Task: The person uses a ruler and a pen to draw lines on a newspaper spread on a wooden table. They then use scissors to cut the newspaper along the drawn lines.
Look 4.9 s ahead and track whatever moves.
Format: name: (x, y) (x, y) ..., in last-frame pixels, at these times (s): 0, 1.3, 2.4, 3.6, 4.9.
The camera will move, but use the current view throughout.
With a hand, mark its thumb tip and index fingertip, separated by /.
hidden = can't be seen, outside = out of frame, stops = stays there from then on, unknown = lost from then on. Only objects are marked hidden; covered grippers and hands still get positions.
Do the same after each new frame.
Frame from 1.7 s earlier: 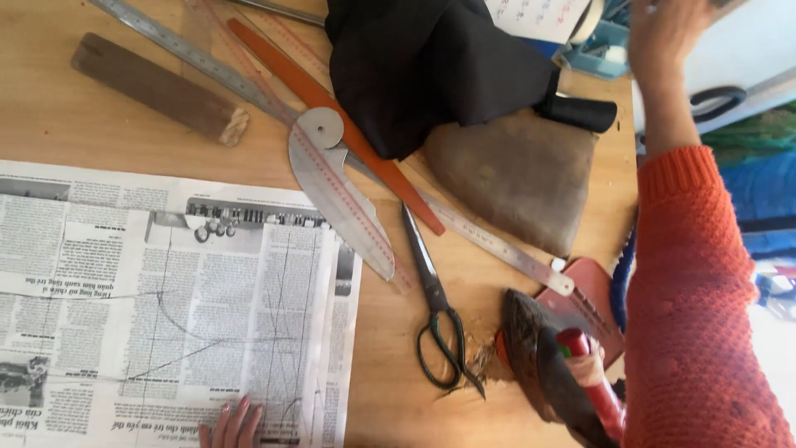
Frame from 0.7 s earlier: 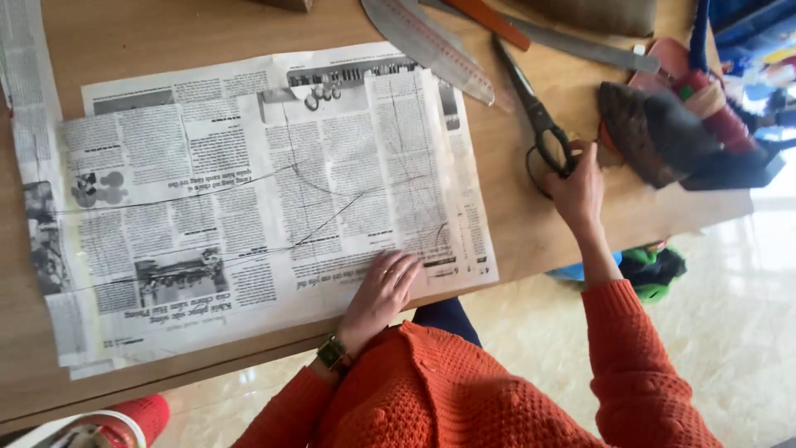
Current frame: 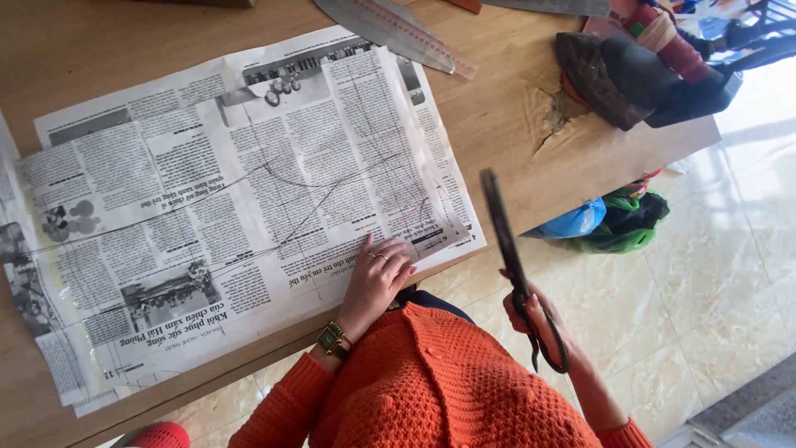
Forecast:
large black scissors: (519, 276) (533, 308) (535, 305) (490, 267) (480, 256)
left hand: (415, 269)/(408, 259) (421, 271)/(414, 252) (421, 265)/(414, 246) (419, 262)/(422, 250) (417, 262)/(419, 252)
right hand: (532, 295)/(499, 276) (556, 326)/(529, 345) (574, 318)/(527, 327) (494, 293)/(488, 264) (484, 273)/(472, 257)

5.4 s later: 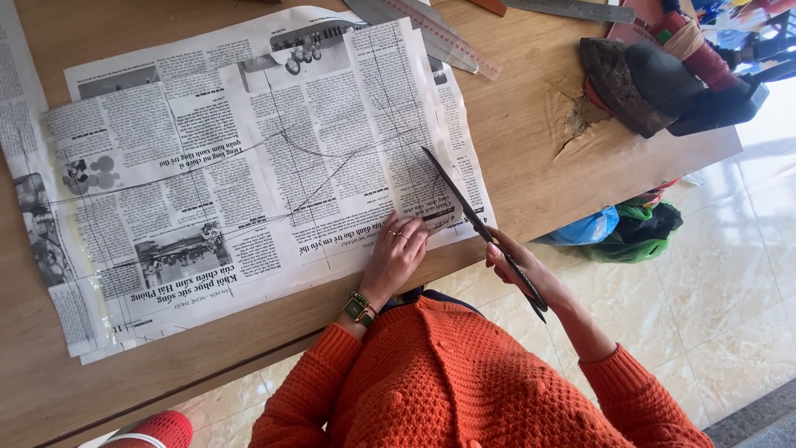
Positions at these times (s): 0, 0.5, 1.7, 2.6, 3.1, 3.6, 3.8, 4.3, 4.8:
large black scissors: (485, 234) (478, 227) (473, 214) (506, 169) (495, 162) (494, 161) (493, 160) (493, 161) (478, 166)
newspaper sheet with drawn lines: (251, 185) (250, 184) (249, 186) (271, 198) stops
left hand: (425, 239)/(426, 232) (423, 239)/(423, 235) (425, 239)/(422, 238) (436, 253)/(440, 223) (430, 258)/(442, 224) (461, 250)/(446, 220) (484, 243)/(441, 221) (445, 191)/(411, 196) (426, 205)/(411, 206)
right hand: (488, 242)/(477, 229) (479, 234)/(468, 223) (476, 222)/(461, 215) (523, 161)/(519, 188) (511, 163)/(484, 165) (507, 165)/(478, 157) (504, 165)/(478, 156) (508, 166)/(486, 156) (486, 175)/(463, 167)

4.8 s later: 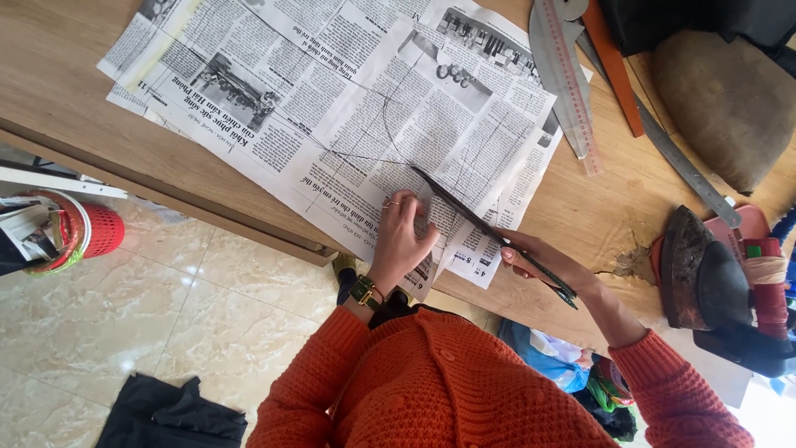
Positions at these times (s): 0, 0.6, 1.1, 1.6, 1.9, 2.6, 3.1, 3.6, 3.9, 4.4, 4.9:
large black scissors: (496, 236) (479, 235) (463, 234) (443, 226) (433, 218) (408, 213) (396, 210) (383, 200) (379, 190) (375, 178) (373, 173)
left hand: (432, 228)/(421, 218) (400, 216)/(402, 202) (376, 202)/(380, 196) (336, 176)/(344, 171) (313, 160)/(323, 156) (279, 123)/(287, 123) (268, 102)/(278, 107) (262, 102)/(273, 106) (259, 101)/(267, 107) (256, 99)/(264, 104) (255, 97)/(265, 99)
right hand: (495, 247)/(486, 228) (481, 242)/(470, 230) (463, 238)/(455, 229) (445, 232)/(436, 224) (432, 223)/(429, 214) (409, 221)/(399, 221) (394, 214)/(395, 210) (377, 204)/(376, 201) (372, 191)/(374, 189) (367, 177)/(374, 176) (364, 171)/(369, 171)

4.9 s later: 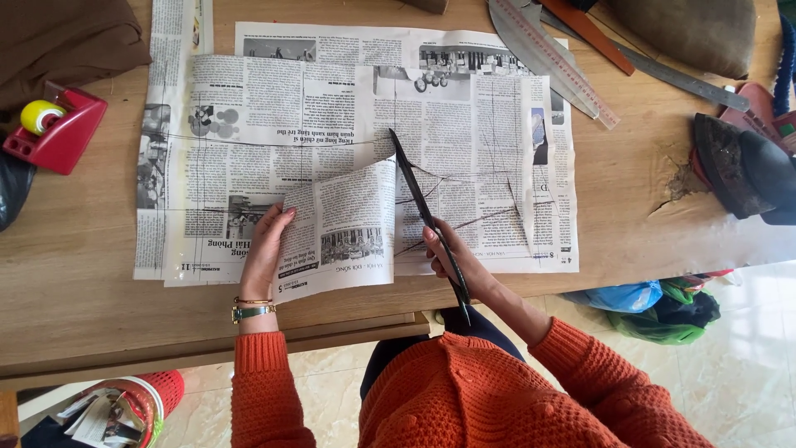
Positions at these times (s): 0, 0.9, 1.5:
large black scissors: (430, 224) (563, 258) (567, 266)
left hand: (289, 211)/(295, 207) (481, 203)/(485, 181) (477, 211)/(485, 189)
right hand: (427, 228)/(421, 222) (570, 275)/(553, 255) (576, 281)/(556, 264)

